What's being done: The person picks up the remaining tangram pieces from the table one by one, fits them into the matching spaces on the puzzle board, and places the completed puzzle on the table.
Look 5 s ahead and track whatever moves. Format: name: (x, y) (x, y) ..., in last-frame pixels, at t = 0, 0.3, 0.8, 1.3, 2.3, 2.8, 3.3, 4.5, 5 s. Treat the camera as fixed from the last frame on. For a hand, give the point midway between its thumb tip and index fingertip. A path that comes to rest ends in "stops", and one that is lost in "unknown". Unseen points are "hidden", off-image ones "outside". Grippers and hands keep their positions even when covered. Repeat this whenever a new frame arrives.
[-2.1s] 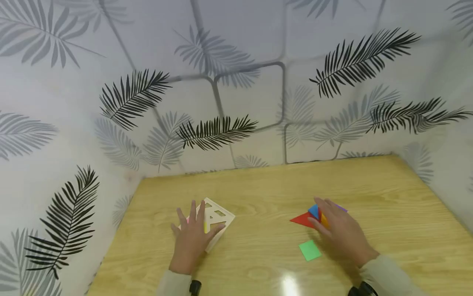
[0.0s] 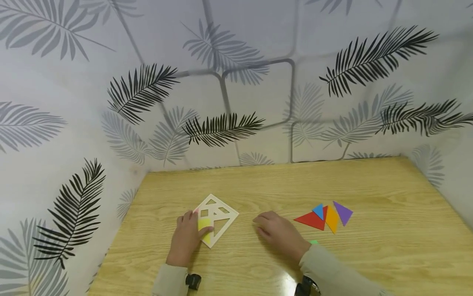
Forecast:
square wooden tangram puzzle board: (214, 219) (216, 220) (226, 223) (233, 224) (246, 223) (255, 225) (261, 226) (272, 222) (274, 220)
left hand: (209, 215) (212, 216) (220, 217) (227, 216) (241, 213) (249, 215) (253, 215) (264, 216) (265, 212)
right hand: (255, 219) (251, 220) (247, 224) (247, 229) (261, 235) (271, 237) (275, 239) (286, 236) (286, 232)

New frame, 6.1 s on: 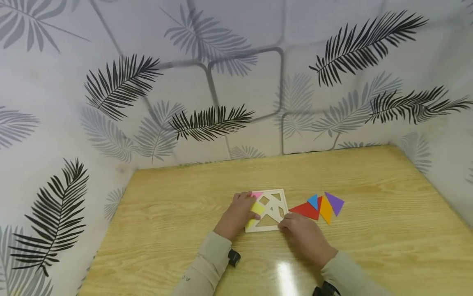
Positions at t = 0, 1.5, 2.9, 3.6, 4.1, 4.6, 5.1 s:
right hand: (279, 223) (297, 213) (300, 204) (299, 202) (299, 203) (305, 207) (307, 210)

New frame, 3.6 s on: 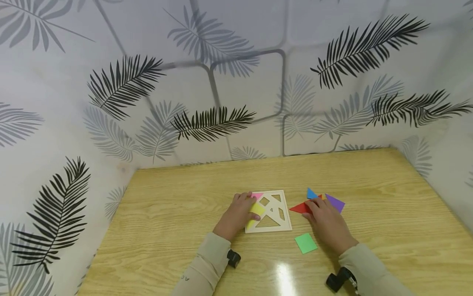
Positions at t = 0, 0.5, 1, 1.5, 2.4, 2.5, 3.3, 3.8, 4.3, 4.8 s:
large red triangle piece: (303, 207) (302, 208) (303, 206) (306, 205) (309, 206) (304, 211) (306, 207) (306, 207) (304, 212) (299, 217)
right hand: (299, 203) (300, 204) (305, 208) (307, 211) (309, 209) (310, 208) (306, 204) (308, 203) (304, 207) (299, 206)

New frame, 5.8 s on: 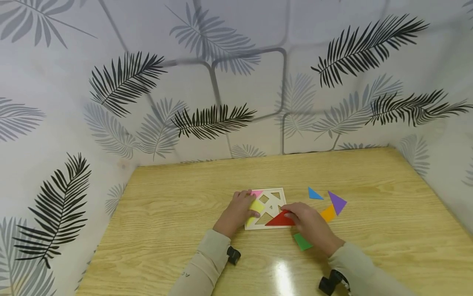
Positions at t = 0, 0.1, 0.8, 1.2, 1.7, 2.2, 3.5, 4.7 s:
large red triangle piece: (282, 220) (281, 220) (275, 221) (271, 221) (266, 221) stops
right hand: (280, 207) (279, 207) (273, 208) (270, 208) (265, 209) (264, 210) (266, 207) (266, 206)

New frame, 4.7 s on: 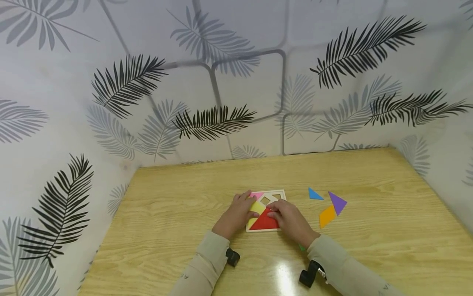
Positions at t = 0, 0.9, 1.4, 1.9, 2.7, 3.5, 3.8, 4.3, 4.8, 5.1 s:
right hand: (266, 207) (265, 207) (266, 208) (265, 208) (266, 208) (268, 209) (273, 212) (283, 213) (299, 207) (306, 208)

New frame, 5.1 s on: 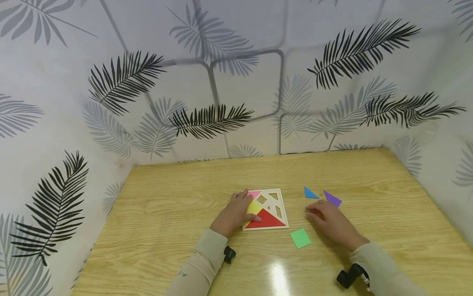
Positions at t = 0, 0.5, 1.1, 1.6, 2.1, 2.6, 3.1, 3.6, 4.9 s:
orange parallelogram piece: (324, 213) (324, 213) (324, 213) (325, 204) (326, 207) (329, 208) (329, 208) (327, 213) (311, 215)
right hand: (301, 207) (295, 222) (297, 223) (311, 213) (319, 207) (324, 206) (325, 205) (322, 209) (307, 206)

